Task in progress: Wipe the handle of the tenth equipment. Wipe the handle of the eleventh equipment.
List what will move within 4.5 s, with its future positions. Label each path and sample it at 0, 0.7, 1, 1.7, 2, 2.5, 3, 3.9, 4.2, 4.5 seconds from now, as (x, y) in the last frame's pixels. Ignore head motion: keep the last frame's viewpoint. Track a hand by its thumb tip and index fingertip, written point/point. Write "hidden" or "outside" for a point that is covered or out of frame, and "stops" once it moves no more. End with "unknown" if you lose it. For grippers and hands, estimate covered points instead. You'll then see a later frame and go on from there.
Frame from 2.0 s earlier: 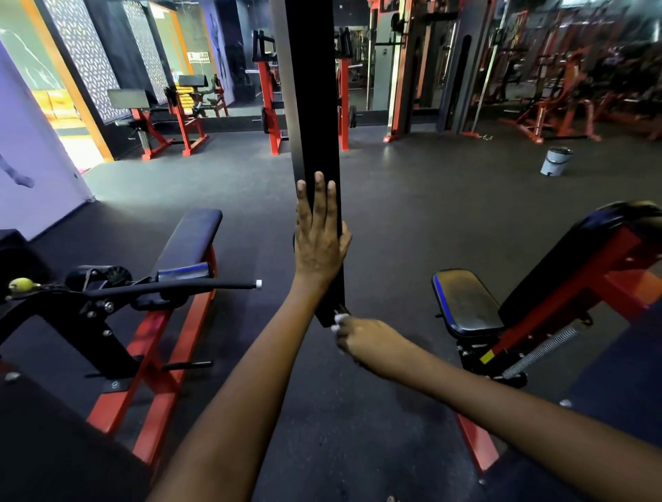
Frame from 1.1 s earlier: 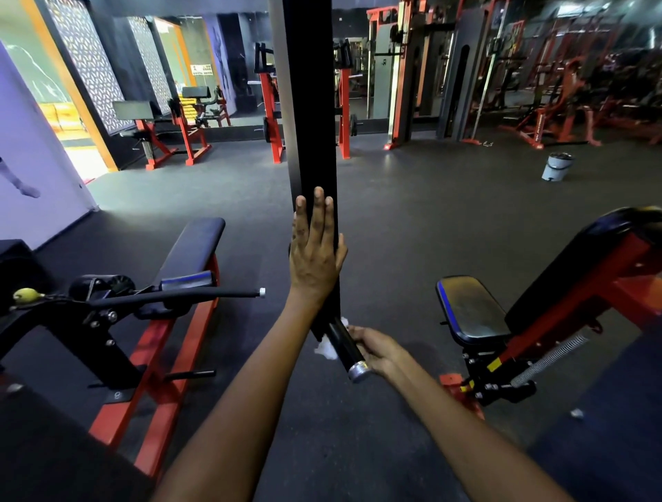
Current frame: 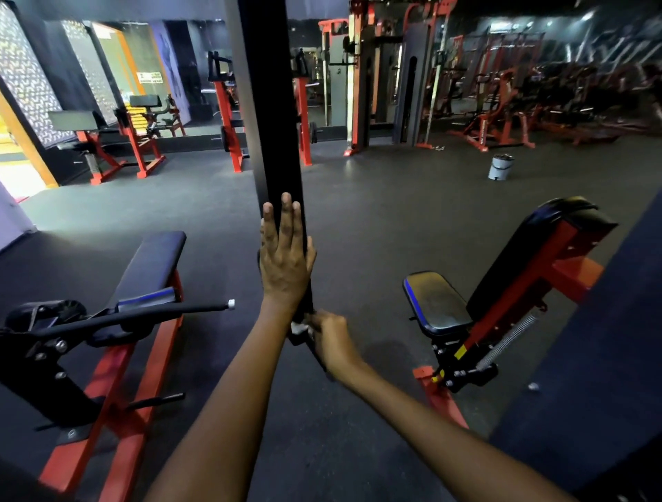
crumpled white wipe: (300, 328) (403, 248) (393, 234) (311, 193) (268, 191) (214, 211) (201, 262) (195, 308) (191, 311) (154, 310)
left hand: (308, 236)/(291, 198) (377, 247)/(364, 231) (375, 243)/(358, 232) (297, 198)/(281, 194) (260, 196)/(244, 193) (210, 218)/(193, 220) (229, 290)/(222, 303) (221, 309)/(210, 322) stops
right hand: (312, 328)/(310, 342) (409, 245)/(413, 248) (399, 228)/(402, 230) (311, 188)/(317, 191) (270, 188)/(273, 192) (215, 209)/(216, 211) (198, 260)/(199, 264) (201, 301)/(201, 308) (187, 304)/(188, 310) (154, 306)/(155, 311)

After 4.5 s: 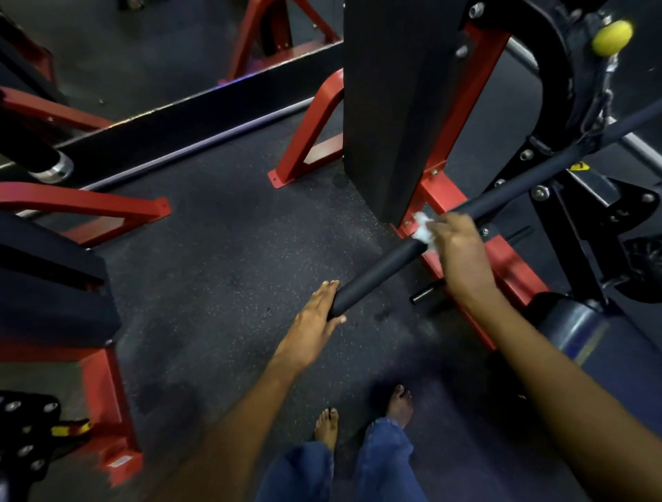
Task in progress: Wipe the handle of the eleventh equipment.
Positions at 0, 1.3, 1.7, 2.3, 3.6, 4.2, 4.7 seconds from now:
crumpled white wipe: (423, 230) (500, 197) (498, 196) (481, 197) (565, 154) (492, 204) (485, 193)
left hand: (343, 317)/(335, 279) (413, 272)/(422, 228) unknown
right hand: (429, 234)/(424, 234) (510, 200)/(498, 197) (513, 199)/(507, 196) (495, 208)/(486, 209) (570, 172)/(559, 173) (513, 204)/(501, 204) (502, 208)/(490, 208)

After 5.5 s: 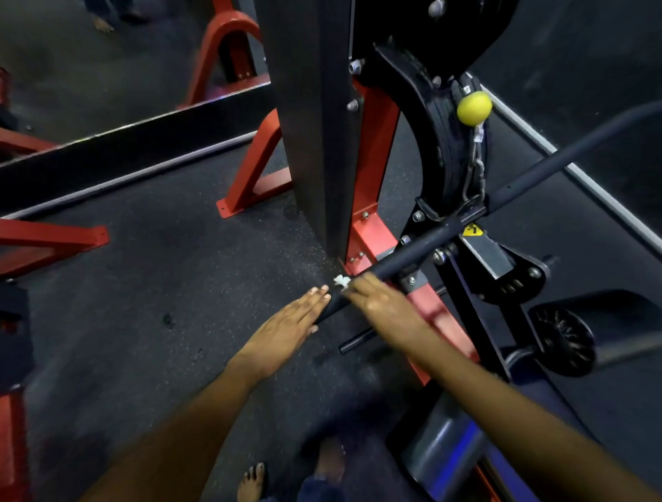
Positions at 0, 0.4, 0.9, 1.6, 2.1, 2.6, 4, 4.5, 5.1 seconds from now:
crumpled white wipe: (342, 282) (386, 276) (371, 282) (389, 247) (348, 275) (353, 275) (317, 297) (335, 294) (252, 363)
left hand: (314, 325)/(322, 291) (311, 327)/(321, 290) (312, 326)/(321, 291) (314, 326)/(321, 295) (314, 327)/(322, 293) (315, 325)/(322, 291) (263, 369)/(268, 331) (262, 375)/(265, 340) (227, 407)/(228, 368)
right hand: (355, 302)/(351, 297) (397, 297)/(387, 291) (403, 282)/(393, 272) (395, 266)/(388, 258) (366, 286)/(358, 279) (365, 292)/(358, 284) (337, 319)/(326, 307) (342, 309)/(336, 299) (255, 378)/(248, 367)

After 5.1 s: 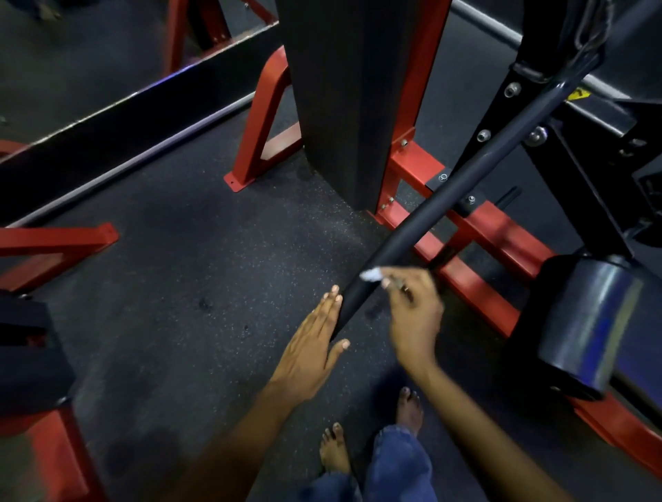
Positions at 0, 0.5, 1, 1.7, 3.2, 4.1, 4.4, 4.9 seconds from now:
crumpled white wipe: (373, 275) (332, 342) (412, 250) (441, 218) (520, 97) (522, 115) outside hidden
left hand: (346, 336)/(338, 294) (332, 335)/(326, 297) (353, 310)/(344, 269) (421, 227)/(408, 184) (469, 178)/(453, 146) (476, 175)/(459, 141) (610, 84)/(588, 38) unknown
right hand: (379, 292)/(373, 279) (328, 342)/(322, 331) (410, 246)/(412, 235) (444, 223)/(444, 209) (520, 121)/(516, 132) (548, 114)/(530, 118) outside unknown

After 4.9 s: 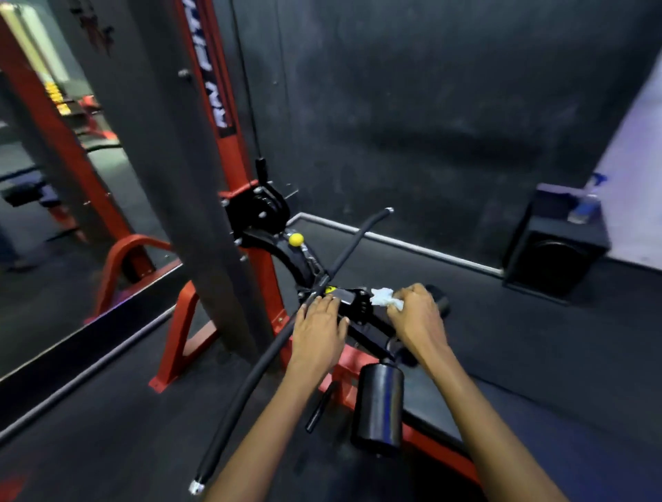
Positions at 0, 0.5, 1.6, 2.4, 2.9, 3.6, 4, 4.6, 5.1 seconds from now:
crumpled white wipe: (386, 299) (618, 406) outside outside (647, 207) (466, 201) (399, 212) (345, 249) (337, 256)
left hand: (345, 313)/(338, 290) (588, 393)/(571, 355) outside outside (654, 206)/(632, 197) (474, 205)/(458, 199) (403, 225)/(387, 222) (327, 258)/(310, 262) (315, 269)/(303, 259)
right hand: (395, 304)/(392, 298) outside/(654, 416) outside outside (654, 203)/(643, 206) (472, 197)/(464, 200) (406, 209)/(401, 212) (348, 244)/(343, 246) (343, 256)/(337, 256)

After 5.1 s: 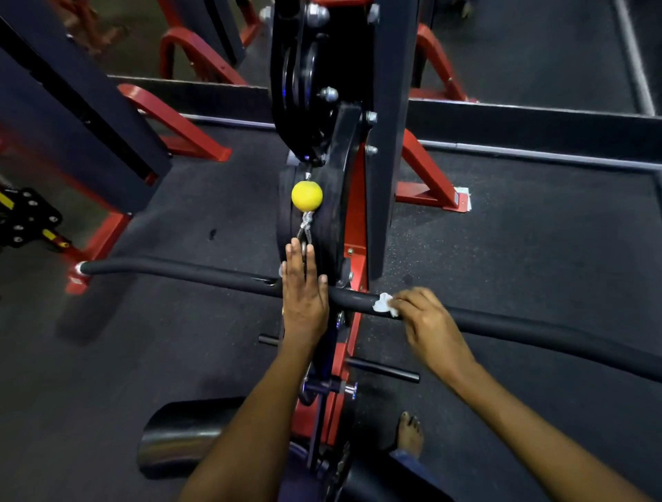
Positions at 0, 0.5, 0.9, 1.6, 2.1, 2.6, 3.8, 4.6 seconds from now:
crumpled white wipe: (385, 304) (402, 321) (417, 310) (409, 304) (422, 307) (454, 316) (485, 327) (501, 330)
left hand: (318, 272)/(301, 240) (316, 273)/(300, 242) (316, 274)/(300, 243) (320, 274)/(300, 243) (345, 270)/(320, 239) (343, 271)/(319, 240) (450, 331)/(450, 296) (452, 333)/(440, 302)
right hand: (396, 315)/(385, 303) (409, 322)/(407, 317) (425, 330)/(412, 315) (412, 318)/(403, 293) (444, 329)/(436, 296) (453, 331)/(445, 302) (512, 348)/(503, 320) (525, 352)/(514, 329)

